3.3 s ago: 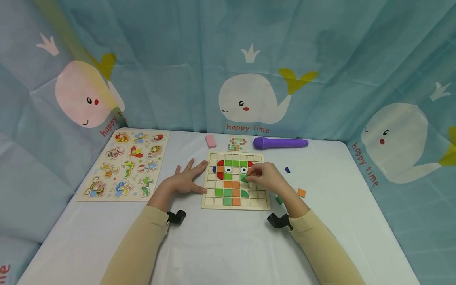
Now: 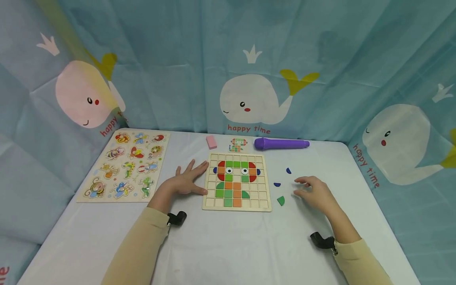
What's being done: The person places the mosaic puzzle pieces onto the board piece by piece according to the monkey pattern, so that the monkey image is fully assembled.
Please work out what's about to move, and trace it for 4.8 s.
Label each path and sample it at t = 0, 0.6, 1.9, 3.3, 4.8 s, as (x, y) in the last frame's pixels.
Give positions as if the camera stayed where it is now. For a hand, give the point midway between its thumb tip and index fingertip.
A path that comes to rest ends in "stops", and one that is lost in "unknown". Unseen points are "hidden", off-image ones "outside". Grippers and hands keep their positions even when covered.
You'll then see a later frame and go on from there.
orange square piece: hidden (302, 191) (243, 193) (219, 203) (219, 203)
right hand: (292, 188) (297, 194) (239, 192) (219, 186) (274, 203)

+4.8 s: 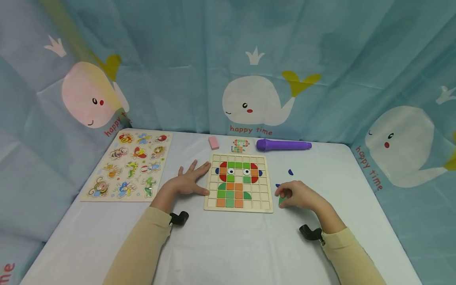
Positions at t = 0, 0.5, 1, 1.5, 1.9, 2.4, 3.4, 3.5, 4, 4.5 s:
green quarter-circle piece: (281, 200) (284, 198) (285, 195) (285, 195) (279, 196) (257, 191) (213, 200) stops
right hand: (275, 204) (278, 201) (280, 198) (282, 200) (278, 202) (254, 194) (209, 200) (208, 200) (209, 200) (233, 189)

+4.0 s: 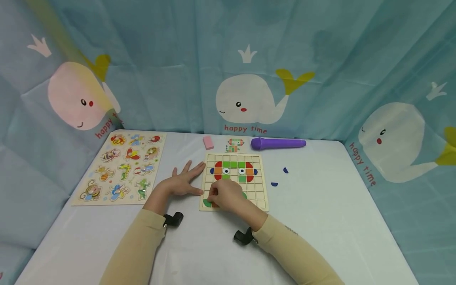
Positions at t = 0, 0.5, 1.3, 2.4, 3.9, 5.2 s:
blue semicircle piece: (274, 184) (274, 184) (274, 183) (272, 185) (211, 193) (206, 194)
right hand: (205, 201) (228, 189) (270, 185) (269, 185) (205, 191) (236, 174)

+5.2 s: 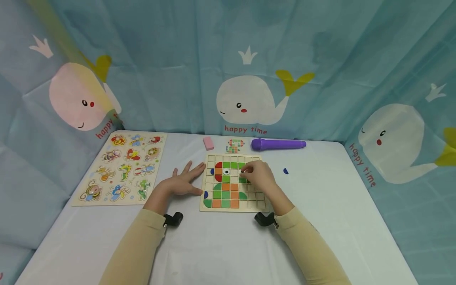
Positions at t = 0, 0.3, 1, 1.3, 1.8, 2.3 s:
blue semicircle piece: (286, 171) (285, 171) (284, 170) (284, 171) (269, 173) (250, 174)
right hand: (236, 174) (255, 168) (280, 172) (281, 172) (265, 173) (247, 175)

